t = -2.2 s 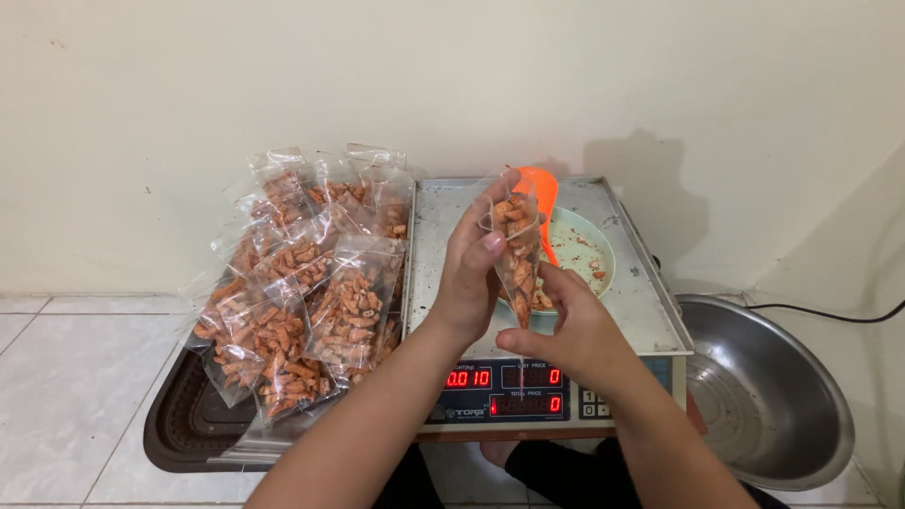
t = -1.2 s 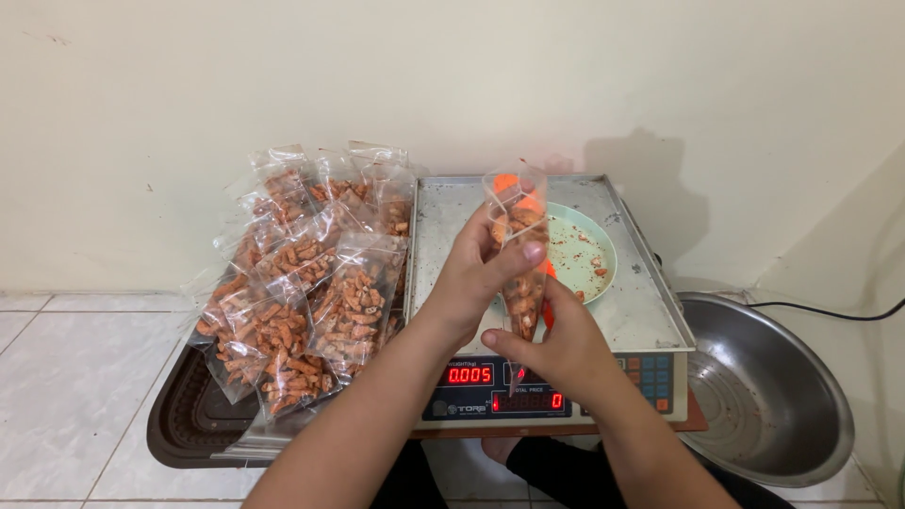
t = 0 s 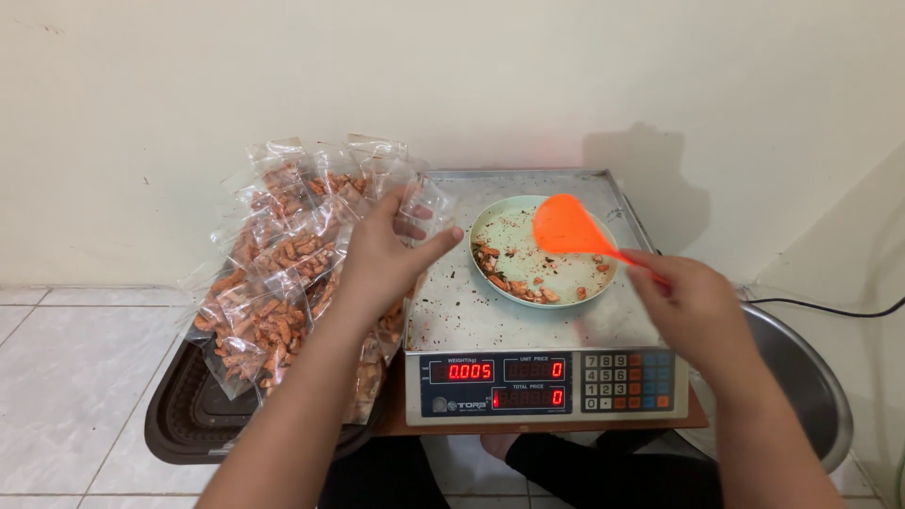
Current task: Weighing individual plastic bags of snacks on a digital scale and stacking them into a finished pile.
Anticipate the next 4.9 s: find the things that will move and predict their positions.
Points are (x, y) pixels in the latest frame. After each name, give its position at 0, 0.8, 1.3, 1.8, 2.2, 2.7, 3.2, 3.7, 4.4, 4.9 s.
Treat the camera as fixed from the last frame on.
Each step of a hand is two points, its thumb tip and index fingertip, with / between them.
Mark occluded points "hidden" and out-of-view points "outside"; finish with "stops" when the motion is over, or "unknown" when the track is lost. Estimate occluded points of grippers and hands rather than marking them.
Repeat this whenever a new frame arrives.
clear zip bag of orange snacks: (403, 247) hidden hidden (468, 258) (462, 259) (444, 259) (461, 266) (471, 266) (479, 300) (482, 293)
orange plastic spoon: (577, 233) (526, 264) (530, 264) (526, 236) (512, 220) (515, 229) (526, 266) (534, 231) (546, 274) (540, 277)
left hand: (460, 230)/(406, 186) (488, 312)/(447, 258) (489, 308)/(445, 261) (496, 295)/(447, 231) (505, 270)/(460, 200) (474, 283)/(430, 219) (484, 287)/(448, 224) (494, 286)/(457, 222) (499, 335)/(471, 268) (507, 329)/(469, 268)
right hand: (635, 271)/(619, 256) (589, 288)/(574, 277) (603, 280)/(585, 278) (607, 267)/(589, 254) (585, 304)/(573, 261) (564, 267)/(557, 250) (603, 278)/(584, 273) (609, 270)/(596, 253) (634, 306)/(612, 291) (613, 296)/(593, 290)

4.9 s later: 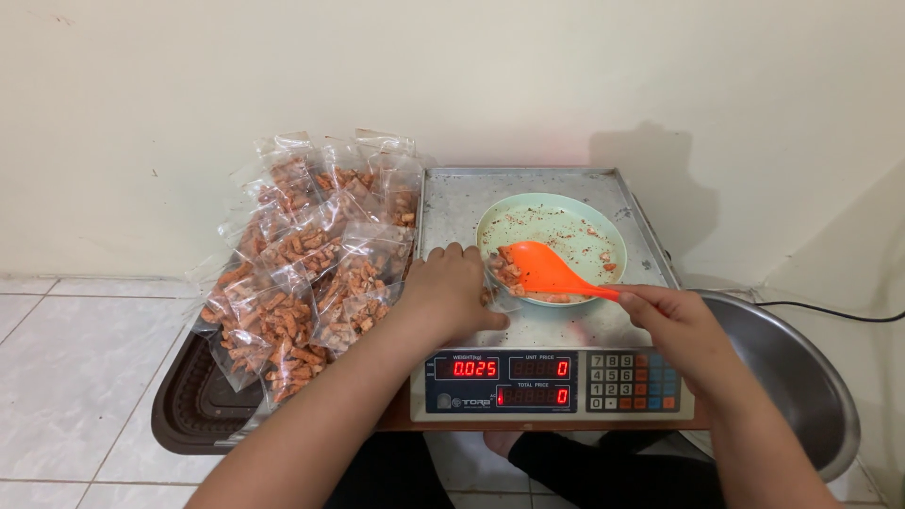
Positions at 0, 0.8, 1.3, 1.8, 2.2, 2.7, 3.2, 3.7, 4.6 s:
clear zip bag of orange snacks: (488, 290) (487, 271) (471, 260) (462, 287) (469, 288) (484, 297) (484, 300) (468, 290) (453, 296)
orange plastic spoon: (547, 274) (538, 258) (570, 216) (533, 287) (533, 288) (533, 308) (537, 308) (530, 306) (517, 305)
left hand: (511, 326)/(474, 264) (516, 308)/(477, 246) (511, 289)/(468, 205) (484, 320)/(455, 239) (494, 333)/(470, 239) (499, 341)/(485, 244) (506, 343)/(488, 246) (482, 327)/(468, 236) (462, 342)/(460, 247)
right hand: (620, 295)/(599, 288) (613, 310)/(593, 287) (644, 299)/(633, 264) (615, 345)/(591, 315) (610, 342)/(587, 313) (617, 335)/(589, 318) (629, 333)/(602, 321) (619, 327)/(593, 315) (608, 321)/(578, 307)

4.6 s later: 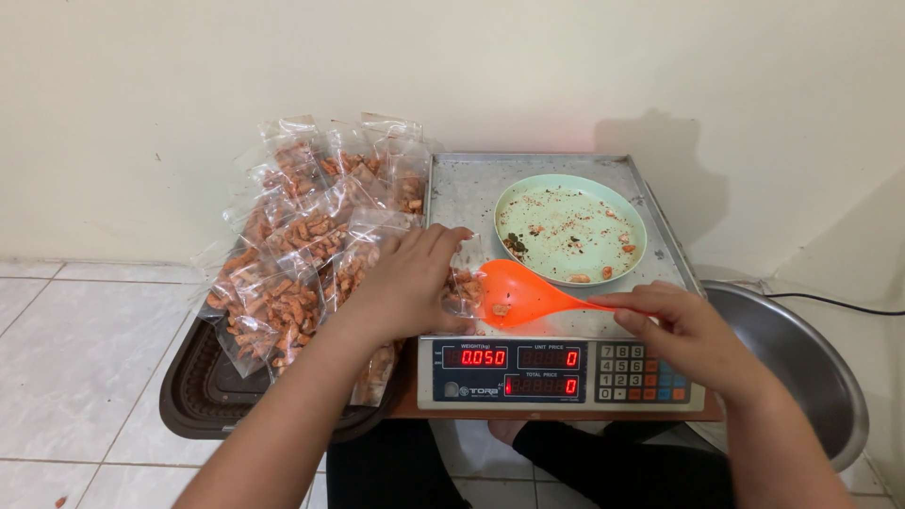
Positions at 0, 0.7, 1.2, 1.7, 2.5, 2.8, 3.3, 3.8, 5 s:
clear zip bag of orange snacks: (461, 287) (465, 278) (479, 264) (474, 255) (491, 266) (494, 262) (492, 247) (495, 240) (505, 263)
orange plastic spoon: (526, 297) (520, 304) (549, 220) (581, 214) (553, 254) (552, 230) (553, 217) (561, 195) (624, 253)
left hand: (470, 333)/(468, 236) (487, 314)/(465, 222) (514, 303)/(478, 213) (509, 280)/(457, 215) (517, 293)/(473, 224) (522, 288)/(477, 216) (537, 275)/(489, 193) (551, 255)/(496, 179) (537, 295)/(498, 215)
right hand: (620, 314)/(590, 300) (609, 306)/(580, 308) (634, 285)/(619, 255) (632, 261)/(627, 242) (633, 277)/(615, 272) (624, 288)/(613, 269) (640, 298)/(622, 262) (638, 291)/(631, 256) (741, 277)/(697, 260)

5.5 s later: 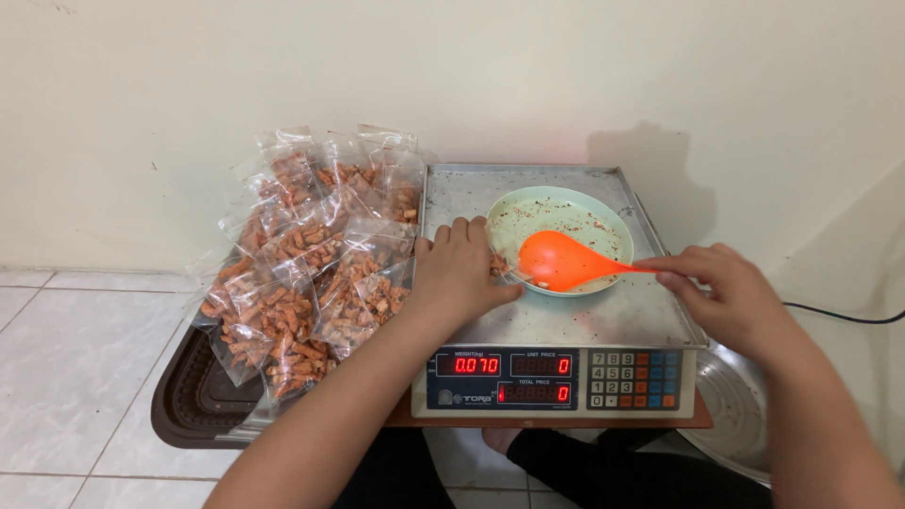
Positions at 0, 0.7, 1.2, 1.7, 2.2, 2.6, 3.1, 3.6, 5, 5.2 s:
clear zip bag of orange snacks: (495, 264) (496, 262) (475, 239) (403, 246) (419, 241) (413, 224) (405, 234) (322, 228) (263, 280) (263, 280)
orange plastic spoon: (568, 263) (571, 237) (540, 194) (580, 142) (659, 204) (644, 213) (632, 226) (638, 235) (803, 317) (797, 347)
left hand: (524, 293)/(481, 226) (527, 292)/(482, 220) (529, 254)/(473, 182) (389, 171)/(438, 162) (401, 177)/(395, 141) (390, 180)/(342, 133) (406, 185)/(376, 172) (326, 173)/(309, 163) (290, 334)/(225, 320) (295, 345)/(236, 330)
right hand: (663, 276)/(637, 263) (654, 257)/(637, 253) (619, 286)/(607, 253) (655, 258)/(655, 221) (702, 303)/(701, 275) (689, 309)/(689, 281) (686, 314)/(689, 288) (692, 320)/(689, 295) (820, 397)/(820, 392) (813, 414)/(812, 423)

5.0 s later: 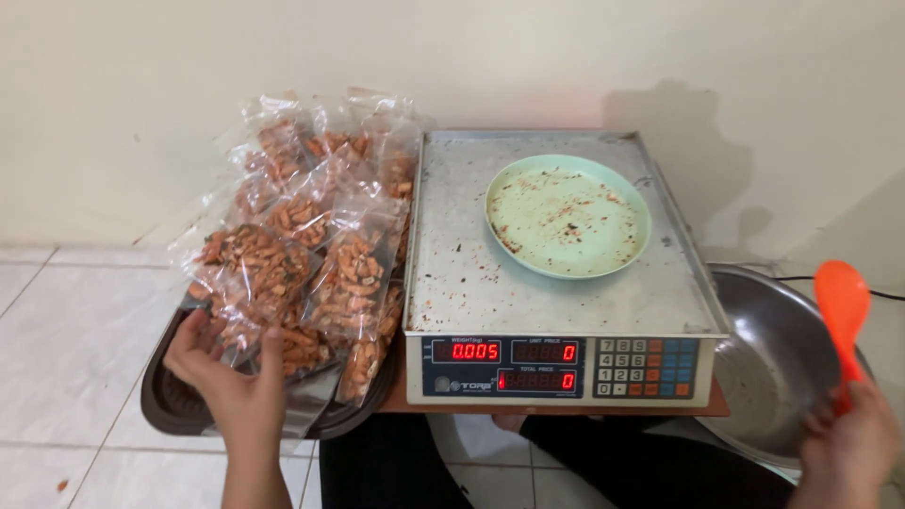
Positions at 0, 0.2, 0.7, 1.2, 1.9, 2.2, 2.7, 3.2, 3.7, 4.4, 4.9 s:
orange plastic spoon: (843, 311) (829, 339) (788, 345) (757, 337) (753, 356) stops
pale green plate: (567, 216) (567, 216) (567, 216) (567, 216) (567, 216) (567, 216) (628, 185) (765, 333) (715, 359) (728, 367) (728, 367)
left hand: (270, 328)/(199, 314) (278, 338)/(214, 323) (309, 350)/(251, 323) (308, 343)/(249, 326) (308, 353)/(245, 330) (309, 354)/(247, 329) (309, 349)/(248, 327) (305, 353)/(257, 325) (308, 356)/(250, 336) (408, 358)/(383, 299) (415, 360)/(391, 304)
right hand: (847, 387)/(847, 382) (836, 401)/(834, 412) (791, 396)/(803, 387) (760, 369)/(759, 357) (801, 350)/(824, 328) (696, 246)/(695, 255) (712, 204)/(718, 227) (805, 389)/(808, 402) (748, 350)/(774, 353) (636, 393)/(642, 364) (667, 388)/(669, 358)

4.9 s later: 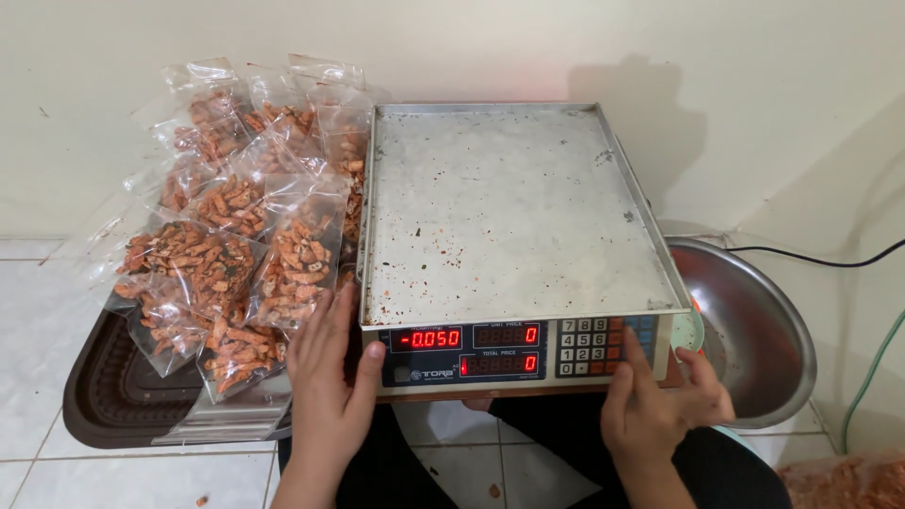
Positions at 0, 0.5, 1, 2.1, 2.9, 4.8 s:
clear zip bag of orange snacks: (297, 259) (297, 259) (297, 259) (471, 215) (459, 224) (459, 224)
left hand: (375, 347)/(348, 289) (375, 333)/(368, 294) (281, 289)/(216, 241) (462, 216)/(448, 194) (248, 225)/(204, 169) (346, 342)/(312, 315)
right hand: (630, 360)/(632, 331) (657, 382)/(661, 347) (697, 364)/(752, 337) (709, 388)/(750, 361) (783, 388)/(798, 379) unknown

